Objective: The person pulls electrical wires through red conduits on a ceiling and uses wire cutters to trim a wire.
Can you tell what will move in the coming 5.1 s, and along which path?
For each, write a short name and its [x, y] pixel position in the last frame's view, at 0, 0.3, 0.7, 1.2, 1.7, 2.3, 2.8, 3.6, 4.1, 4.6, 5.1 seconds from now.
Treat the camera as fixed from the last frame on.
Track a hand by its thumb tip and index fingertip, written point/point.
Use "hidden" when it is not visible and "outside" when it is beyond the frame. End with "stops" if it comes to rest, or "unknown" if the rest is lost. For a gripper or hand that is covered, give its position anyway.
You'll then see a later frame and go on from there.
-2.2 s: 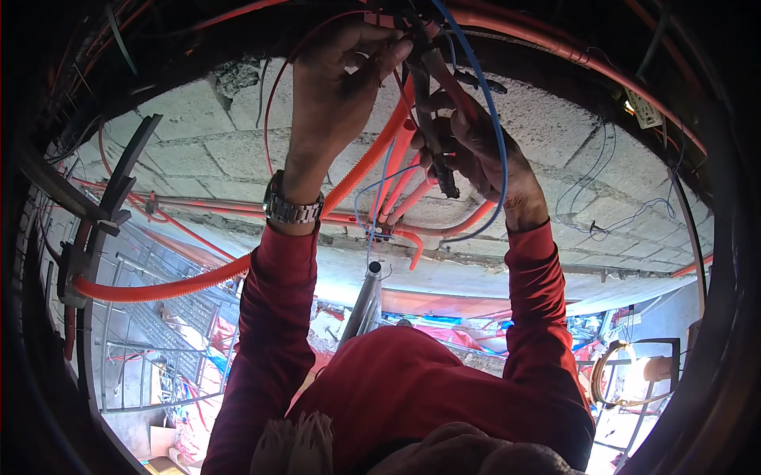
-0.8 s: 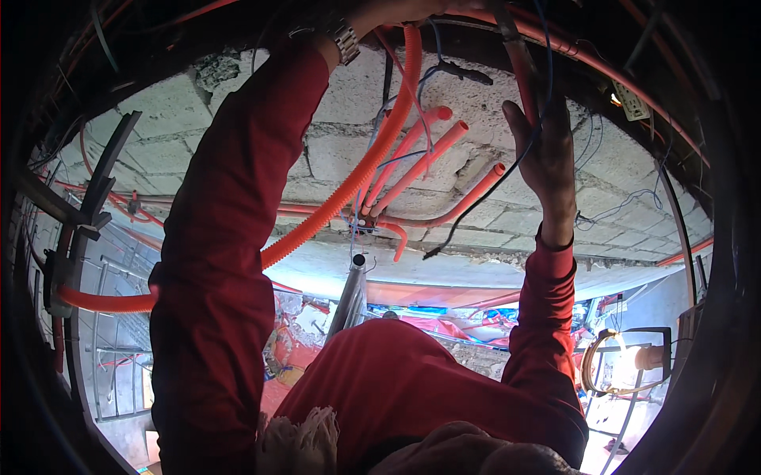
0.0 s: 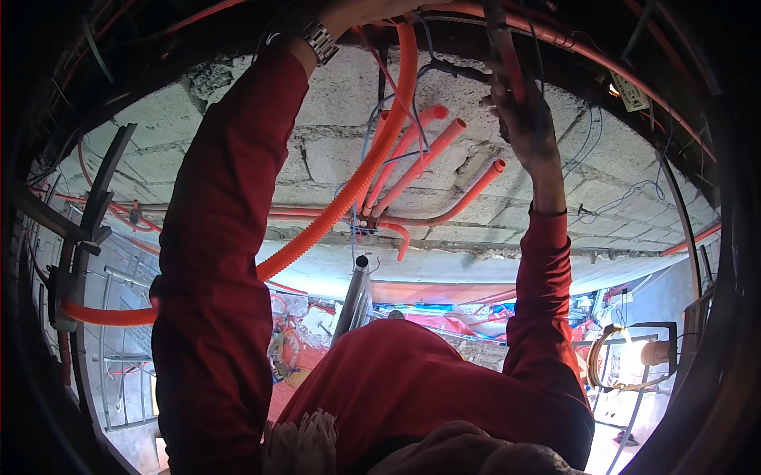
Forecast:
red-handled wire cutters: [505, 59] [488, 142] [455, 278] [466, 276] [424, 263] [508, 113] [495, 56] [485, 54] [493, 61] [497, 58] [491, 57]
left hand: outside outside outside outside outside outside/[437, 1] outside outside outside outside outside/[434, 3]
right hand: [486, 85]/[482, 70] [474, 177]/[477, 158] [443, 282]/[447, 286] [468, 296]/[452, 276] [420, 288]/[424, 275] [480, 170]/[482, 136] [480, 72]/[483, 30] [475, 66]/[473, 20] [485, 79]/[473, 53] [488, 80]/[483, 61] [480, 56]/[478, 34]

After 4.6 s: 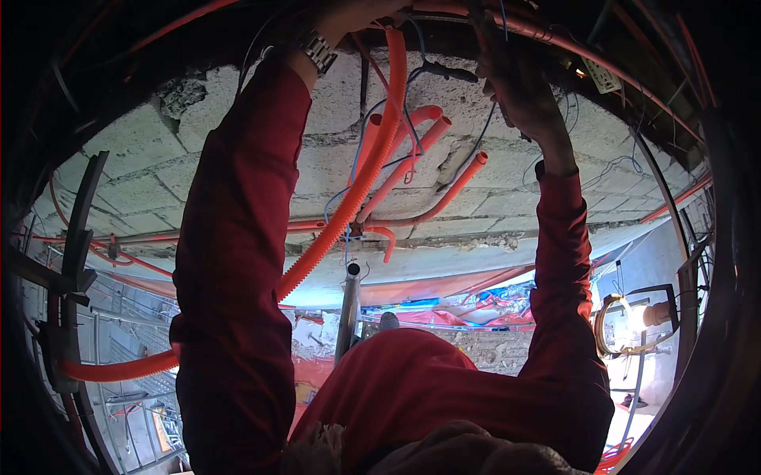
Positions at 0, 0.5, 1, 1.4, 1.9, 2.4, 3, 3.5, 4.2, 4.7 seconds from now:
red-handled wire cutters: [490, 59] [482, 58] [479, 61] [476, 67] [468, 50] [480, 59] [485, 48] [484, 52] [485, 46] [479, 59]
long blue wire with taped end: [491, 116] [491, 116] [491, 116] [491, 116] [491, 116] [491, 116] [518, 113] [516, 109] [517, 115] [504, 113]
left hand: outside [450, 3]/[431, 7] outside/[428, 7] outside/[431, 4] outside/[441, 5] outside outside outside outside outside
right hand: [481, 80]/[477, 62] [473, 58]/[467, 35] [469, 61]/[469, 22] [461, 70]/[455, 31] [450, 62]/[455, 15] [464, 59]/[461, 20] [464, 3]/outside [466, 14]/[460, 19] [465, 33]/outside [466, 23]/outside

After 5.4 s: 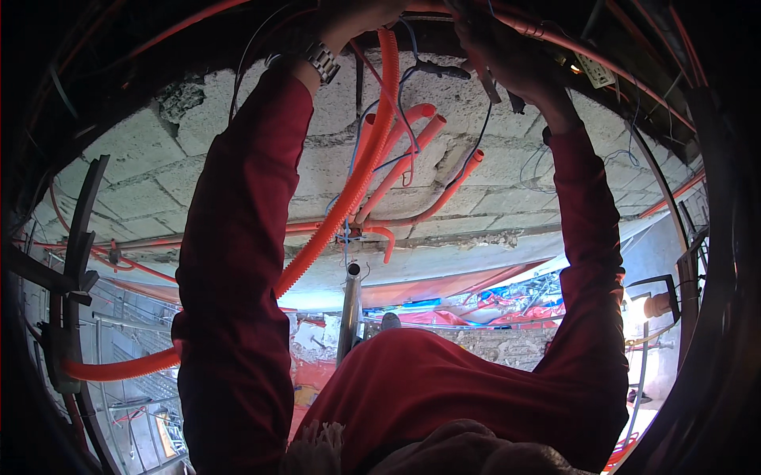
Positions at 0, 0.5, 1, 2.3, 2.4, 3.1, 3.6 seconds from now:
red-handled wire cutters: [480, 59] [480, 67] [486, 51] [494, 61] [500, 71] [454, 246] [445, 286]
long blue wire with taped end: [487, 116] [476, 119] [504, 115] [554, 82] [566, 78] stops
right hand: [459, 29]/[464, 3] [452, 37]/[460, 10] [454, 44]/[449, 8] [471, 43]/[472, 1] [475, 55]/[483, 19] [449, 256]/[447, 267] [436, 283]/[436, 293]

